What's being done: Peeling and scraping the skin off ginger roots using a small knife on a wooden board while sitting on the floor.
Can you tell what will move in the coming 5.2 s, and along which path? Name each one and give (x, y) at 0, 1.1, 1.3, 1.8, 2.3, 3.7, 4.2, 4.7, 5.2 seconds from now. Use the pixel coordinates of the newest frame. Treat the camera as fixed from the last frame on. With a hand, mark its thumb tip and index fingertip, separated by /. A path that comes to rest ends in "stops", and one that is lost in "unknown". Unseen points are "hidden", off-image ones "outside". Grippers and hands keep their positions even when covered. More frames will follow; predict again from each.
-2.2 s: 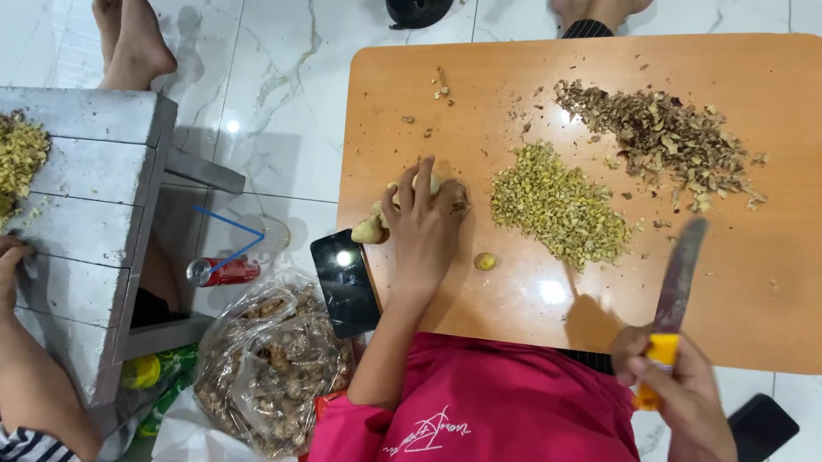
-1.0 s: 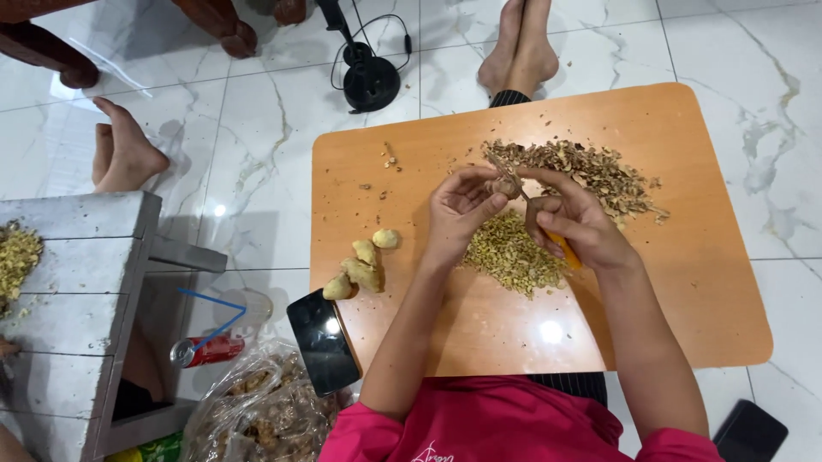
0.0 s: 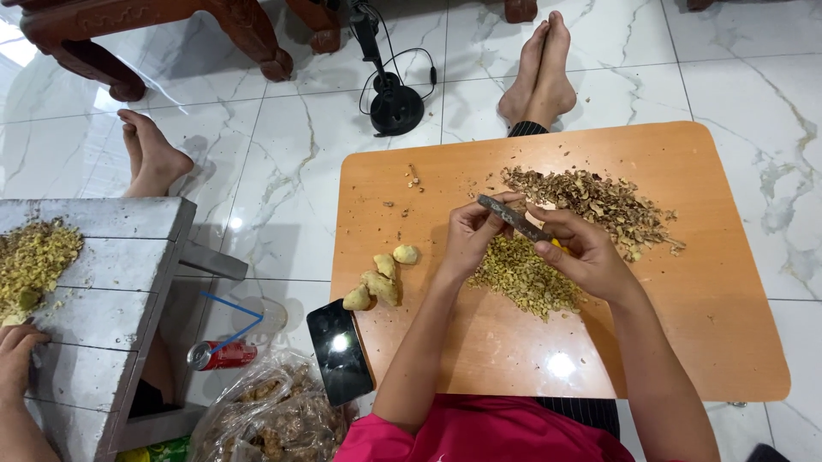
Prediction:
small knife with yellow handle: (532, 231) (532, 211) (568, 214) (599, 194) (538, 217) (524, 230) (531, 234) (525, 233) (527, 224)
small knob of ginger root: (511, 208) (515, 204) (511, 201) (511, 204) (517, 197) (516, 204) (524, 209) (526, 204) (534, 204)
left hand: (505, 209)/(514, 195) (514, 206)/(510, 190) (511, 202)/(507, 185) (512, 210)/(504, 186) (517, 209)/(512, 178) (515, 218)/(513, 197) (521, 226)/(523, 199) (517, 225)/(522, 196) (521, 222)/(528, 193)
right hand: (540, 247)/(531, 215) (534, 221)/(533, 198) (571, 203)/(566, 174) (608, 191)/(603, 191) (539, 226)/(543, 184) (519, 242)/(522, 214) (526, 250)/(542, 204) (525, 251)/(529, 227) (529, 246)/(533, 234)

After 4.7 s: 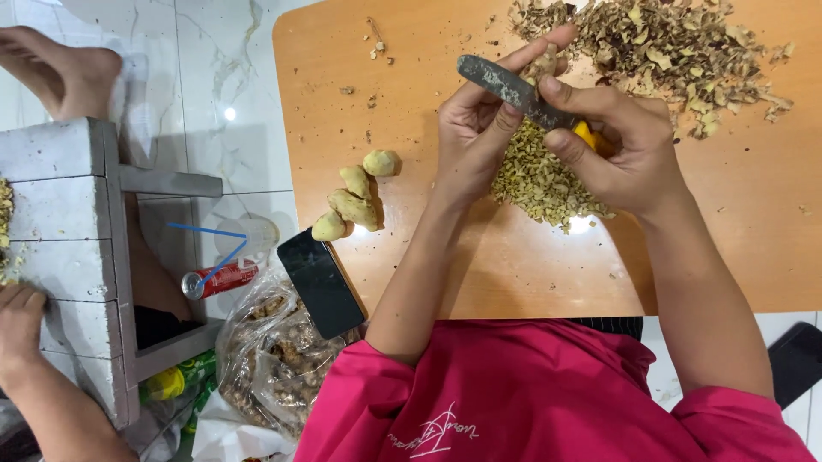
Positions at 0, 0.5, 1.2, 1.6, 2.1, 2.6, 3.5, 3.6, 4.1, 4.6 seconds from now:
small knob of ginger root: (545, 64) (557, 63) (530, 73) (544, 72) (535, 79) (524, 73) (518, 88) (515, 85) (503, 96) (503, 93)
left hand: (529, 104)/(536, 50) (536, 97)/(547, 41) (533, 92)/(532, 59) (545, 111)/(545, 79) (523, 91)/(536, 57) (520, 87)/(533, 49) (542, 108)/(530, 66) (537, 105)/(526, 68) (534, 103)/(518, 55) (534, 102)/(518, 59)
right hand: (543, 139)/(549, 101) (549, 130)/(556, 110) (552, 130)/(546, 82) (564, 125)/(562, 91) (558, 131)/(555, 80) (547, 134)/(544, 78) (557, 124)/(555, 60) (555, 126)/(549, 64) (552, 135)/(539, 77) (557, 130)/(545, 75)

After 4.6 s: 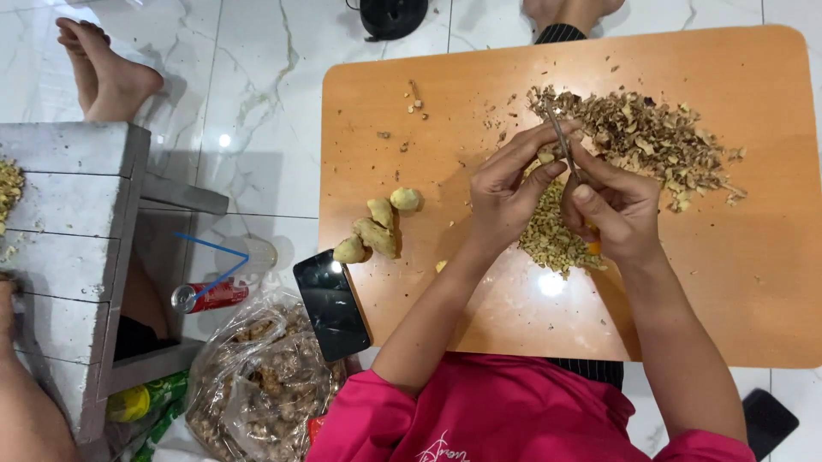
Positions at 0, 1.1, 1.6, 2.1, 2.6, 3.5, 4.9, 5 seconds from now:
small knife with yellow handle: (574, 177) (724, 181) (744, 158) (725, 213) (616, 214) (587, 229) (579, 221) (578, 222)
small knob of ginger root: (548, 154) (648, 167) (687, 186) (665, 150) (582, 176) (560, 202) (566, 200) (568, 199)
left hand: (571, 164)/(564, 131) (623, 175)/(633, 162) (680, 197)/(669, 168) (649, 154)/(677, 115) (601, 195)/(595, 159) (568, 227)/(563, 183) stops
right hand: (581, 190)/(576, 147) (723, 195)/(755, 136) (709, 160)/(770, 109) (742, 205)/(765, 110) (627, 234)/(616, 153) (589, 250)/(587, 183) (577, 236)/(584, 186) (580, 234)/(589, 185)

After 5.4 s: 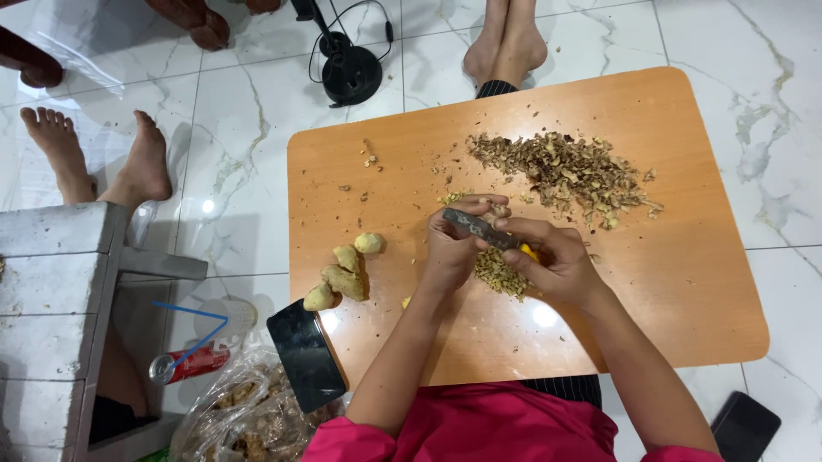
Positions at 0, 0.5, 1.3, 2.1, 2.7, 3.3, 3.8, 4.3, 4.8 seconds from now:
small knife with yellow handle: (506, 240) (516, 216) (588, 184) (518, 235) (519, 236) (515, 229) (506, 224) (497, 224) (509, 226)
left hand: (493, 239)/(490, 208) (475, 227)/(475, 201) (484, 222)/(487, 196) (494, 217)/(493, 186) (491, 226)/(492, 196) (498, 230)/(495, 203) (497, 220)/(496, 192) (490, 221)/(488, 201) (492, 225)/(489, 205)
right hand: (506, 256)/(501, 227) (523, 232)/(516, 216) (588, 177)/(604, 170) (525, 251)/(513, 199) (527, 252)/(515, 205) (522, 245)/(510, 202) (515, 232)/(506, 212) (504, 232)/(497, 211) (510, 240)/(507, 209)

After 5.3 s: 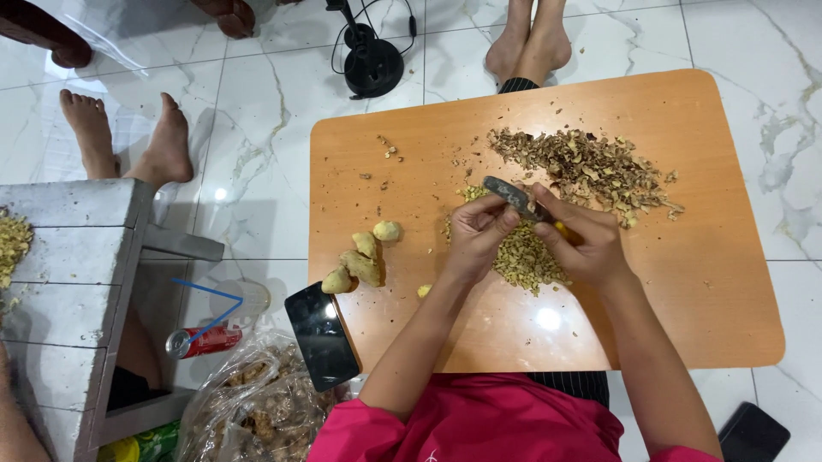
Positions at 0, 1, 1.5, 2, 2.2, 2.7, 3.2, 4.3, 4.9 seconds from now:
small knife with yellow handle: (533, 209) (539, 208) (539, 211) (537, 208) (540, 205) (650, 172) (541, 210) (548, 205) (548, 214)
left hand: (518, 212)/(515, 193) (520, 218)/(510, 192) (522, 218)/(512, 193) (522, 221)/(511, 197) (522, 215)/(512, 188) (512, 206)/(511, 169) (513, 205)/(505, 175) (521, 210)/(515, 187) (515, 213)/(516, 190)
right hand: (536, 224)/(534, 194) (543, 222)/(537, 192) (544, 224)/(537, 194) (546, 223)/(538, 196) (551, 223)/(540, 196) (662, 155)/(642, 131) (549, 226)/(543, 177) (545, 222)/(542, 181) (559, 232)/(545, 194)

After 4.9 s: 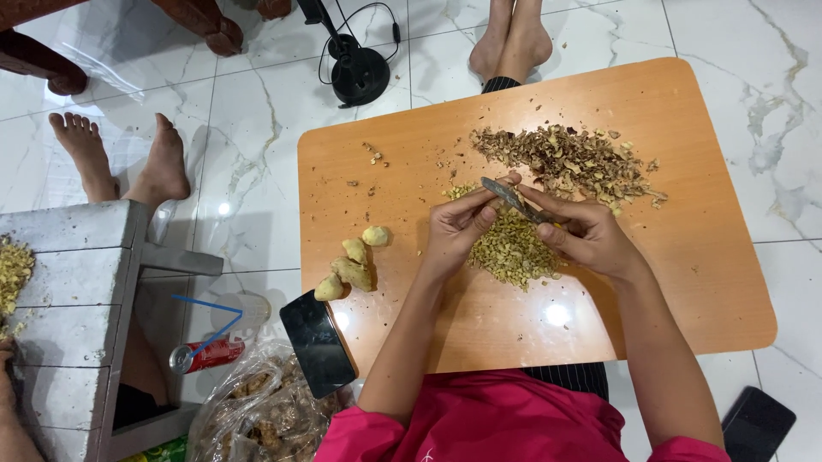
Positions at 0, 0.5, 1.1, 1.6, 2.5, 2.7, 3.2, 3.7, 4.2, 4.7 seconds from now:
small knife with yellow handle: (529, 212) (533, 208) (618, 170) (626, 165) (509, 225) (510, 226) (505, 227) (504, 230) stops
small knob of ginger root: (503, 195) (498, 194) (483, 181) (456, 173) (481, 192) (482, 191) (487, 194) (488, 200) (488, 204) (488, 207)
left hand: (497, 213)/(497, 190) (490, 206)/(485, 174) (475, 196)/(473, 167) (461, 187)/(449, 144) (473, 212)/(479, 170) (474, 207)/(481, 171) (474, 200)/(494, 177) (484, 204)/(495, 183) (488, 212)/(490, 191) (487, 216)/(486, 197)
right hand: (540, 229)/(525, 192) (544, 221)/(526, 193) (634, 154)/(623, 128) (637, 156)/(654, 125) (511, 239)/(501, 208) (511, 237)/(502, 208) (512, 239)/(501, 212) (510, 241)/(499, 218) stops

